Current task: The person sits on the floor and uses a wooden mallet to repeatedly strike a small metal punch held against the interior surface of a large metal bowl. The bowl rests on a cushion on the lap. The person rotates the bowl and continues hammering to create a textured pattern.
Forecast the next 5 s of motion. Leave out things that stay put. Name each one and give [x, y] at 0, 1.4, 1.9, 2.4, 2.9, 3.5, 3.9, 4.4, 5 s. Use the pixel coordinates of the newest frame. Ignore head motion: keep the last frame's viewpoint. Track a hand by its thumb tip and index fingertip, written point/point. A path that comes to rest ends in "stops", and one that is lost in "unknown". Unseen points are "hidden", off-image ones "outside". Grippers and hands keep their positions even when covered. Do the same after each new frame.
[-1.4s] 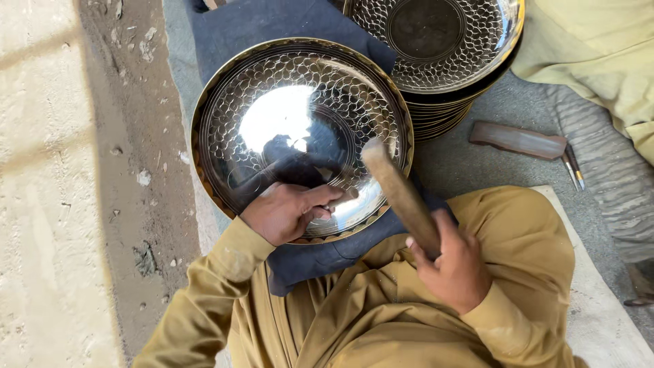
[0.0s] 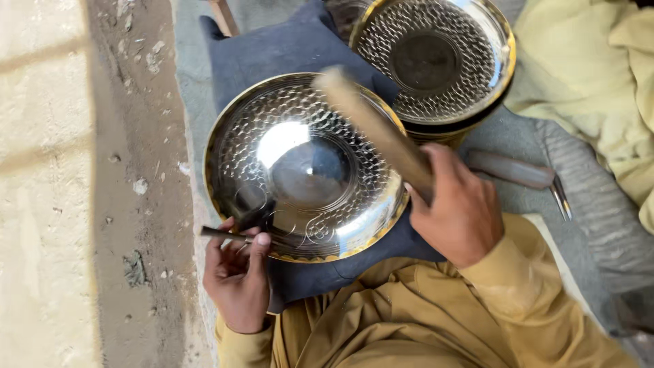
patterned metal bowl: [308, 168] [314, 134] stops
wooden mallet stick: [393, 145] [427, 212] [410, 243] [443, 243] [403, 161] [433, 173] [440, 224] [449, 214] [453, 221]
small metal punch: [227, 235] [344, 199] [364, 229] [375, 219] [305, 198] [326, 193] [359, 204] [361, 201] [377, 207]
left hand: [266, 237]/[239, 217] [339, 215]/[345, 185] [337, 222]/[379, 223] [335, 217]/[380, 216] [328, 208]/[304, 197] [335, 210]/[326, 185] [348, 217]/[366, 192] [343, 214]/[363, 191] [361, 218]/[382, 195]
right hand: [411, 182]/[424, 145] [455, 245]/[448, 201] [420, 263]/[428, 240] [430, 248]/[450, 236] [426, 195]/[423, 152] [453, 179]/[433, 147] [463, 258]/[461, 220] [454, 246]/[467, 227] [450, 256]/[471, 229]

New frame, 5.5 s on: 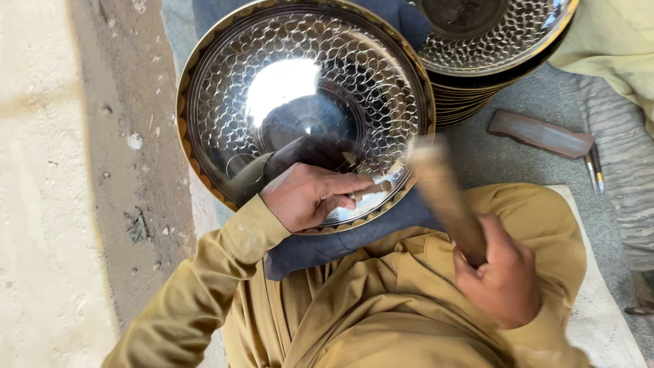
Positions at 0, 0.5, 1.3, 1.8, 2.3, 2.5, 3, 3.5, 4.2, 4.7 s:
patterned metal bowl: [306, 114] [306, 114] [306, 114] [306, 114] [306, 114] [307, 111] [318, 115] [312, 134] [336, 124] [317, 121]
wooden mallet stick: [456, 212] [409, 137] [432, 117] [434, 124] [432, 188] [396, 236] [489, 216] [535, 191] [446, 145] [474, 93]
small metal punch: [370, 190] [310, 169] [311, 185] [311, 174] [287, 155] [170, 190] [222, 200] [217, 215] [216, 175] [192, 220]
left hand: [345, 203]/[370, 179] [328, 189]/[312, 167] [331, 192]/[313, 178] [336, 190]/[325, 171] [312, 179]/[307, 168] [219, 193]/[185, 179] [247, 218]/[226, 191] [243, 223]/[218, 199] [238, 191]/[222, 162] [227, 230]/[207, 218]
right hand: [457, 243]/[467, 218] [458, 170]/[436, 126] [409, 123]/[401, 110] [458, 144]/[435, 111] [461, 226]/[462, 183] [408, 228]/[403, 216] [497, 207]/[503, 195] [546, 198]/[549, 197] [433, 180]/[469, 126] [462, 162]/[468, 127]

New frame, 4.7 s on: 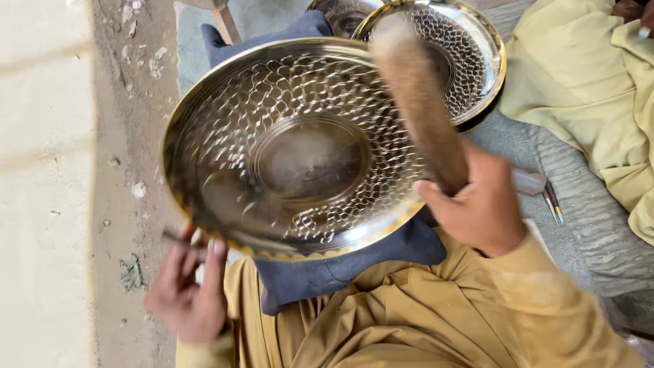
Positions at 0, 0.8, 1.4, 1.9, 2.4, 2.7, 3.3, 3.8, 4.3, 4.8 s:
patterned metal bowl: [305, 149] [301, 132] stops
wooden mallet stick: [431, 131] [427, 145] [434, 228] [400, 195] [386, 152] [361, 142] [415, 157] [412, 220] [379, 171] [343, 153]
small metal punch: [186, 240] [332, 201] [354, 216] [319, 194] [276, 205] [277, 206] [308, 178] [350, 195] [299, 184] [272, 201]
left hand: [219, 250]/[200, 239] [330, 226]/[340, 191] [326, 222]/[356, 206] [315, 209]/[323, 182] [302, 207]/[284, 209] [302, 209]/[284, 210] [314, 201]/[314, 169] [312, 209]/[355, 192] [304, 197]/[303, 173] [300, 199]/[281, 202]
right hand: [426, 187]/[429, 158] [409, 185]/[429, 164] [423, 252]/[440, 236] [424, 223]/[421, 189] [401, 161]/[380, 135] [356, 141]/[341, 127] [431, 196]/[440, 169] [420, 251]/[425, 228] [415, 198]/[410, 166] [353, 159]/[339, 142]

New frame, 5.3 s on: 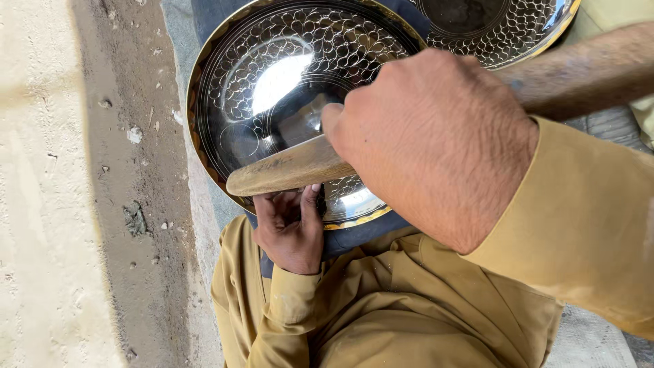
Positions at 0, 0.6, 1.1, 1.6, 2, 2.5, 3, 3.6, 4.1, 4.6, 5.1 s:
patterned metal bowl: [314, 109] [314, 109] [314, 109] [314, 109] [314, 109] [314, 109] [321, 122] [315, 147] [312, 145] [312, 132] [312, 132]
wooden mallet stick: [419, 125] [427, 176] [460, 130] [419, 144] [373, 129] [412, 127] [465, 61] [438, 162] [418, 154] [464, 185] [492, 205]
small metal punch: [315, 183] [356, 176] [335, 166] [301, 182] [274, 195] [258, 195] [241, 196] [276, 189] [303, 183] [389, 166] [401, 191]
left hand: [311, 185]/[283, 179] [320, 186]/[360, 164] [309, 188]/[330, 160] [308, 184]/[293, 177] [303, 187]/[279, 183] [307, 185]/[280, 174] [271, 218]/[236, 175] [344, 197]/[347, 165] [316, 198]/[303, 163] [374, 186]/[399, 154] [364, 190]/[404, 182]
right hand: [389, 144]/[377, 118] [446, 212]/[463, 173] [460, 194]/[469, 160] [406, 145]/[397, 126] [339, 149]/[342, 116] [378, 144]/[376, 117] [443, 127]/[460, 103] [421, 212]/[443, 177] [402, 202]/[421, 165] [461, 231]/[486, 196] [447, 229]/[472, 218]

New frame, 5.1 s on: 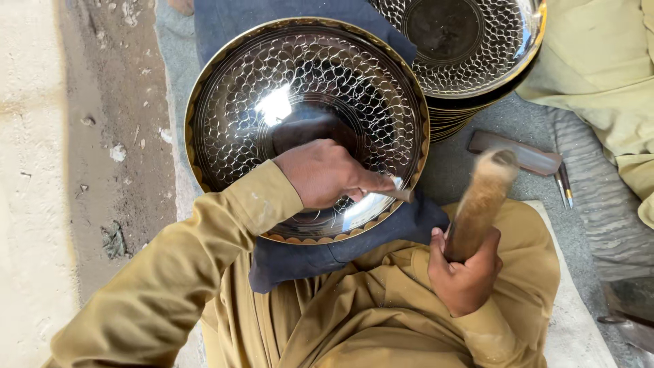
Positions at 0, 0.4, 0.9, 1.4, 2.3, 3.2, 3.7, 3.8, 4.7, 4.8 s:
wooden mallet stick: [476, 210] [436, 209] [431, 157] [479, 196] [447, 216] [429, 164] [443, 182] [457, 183] [443, 192] [443, 171]
small metal punch: [392, 192] [386, 184] [339, 164] [387, 175] [397, 199] [375, 180] [361, 169] [361, 170] [366, 170] [355, 166]
left hand: [357, 190]/[396, 184] [355, 190]/[390, 173] [338, 181]/[337, 153] [362, 186]/[395, 166] [364, 195]/[404, 195] [325, 180]/[317, 167] [349, 190]/[365, 157] [340, 186]/[368, 160] [342, 185]/[367, 161] [334, 183]/[357, 152]
right hand: [433, 232]/[458, 222] [443, 236]/[461, 214] [475, 217]/[471, 173] [462, 235]/[485, 204] [433, 230]/[456, 227] [450, 181]/[427, 139] [460, 222]/[478, 175] [459, 239]/[474, 192] [451, 231]/[465, 197] [459, 223]/[467, 181]

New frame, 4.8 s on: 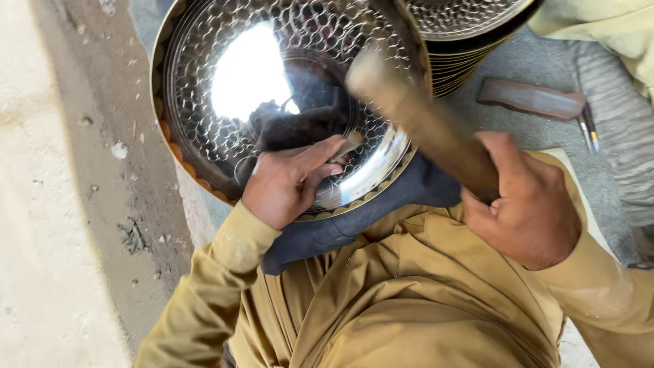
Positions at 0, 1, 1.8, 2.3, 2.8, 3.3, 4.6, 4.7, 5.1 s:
wooden mallet stick: [445, 140] [434, 131] [432, 210] [421, 154] [414, 103] [439, 162] [429, 180] [421, 170] [434, 138]
small metal punch: [345, 147] [330, 153] [369, 185] [324, 163] [293, 168] [333, 166] [356, 169] [344, 165] [305, 167]
left hand: [326, 168]/[344, 132] [334, 172]/[337, 134] [321, 183]/[371, 180] [325, 177]/[320, 150] [322, 182]/[313, 167] [330, 185]/[341, 150] [341, 193]/[354, 162] [335, 190]/[339, 159] [323, 187]/[312, 159]
right hand: [467, 195]/[472, 148] [468, 160]/[453, 101] [426, 230]/[451, 204] [449, 176]/[438, 136] [436, 107]/[413, 62] [479, 201]/[472, 149] [441, 221]/[451, 189] [444, 204]/[453, 167] [457, 160]/[428, 111]

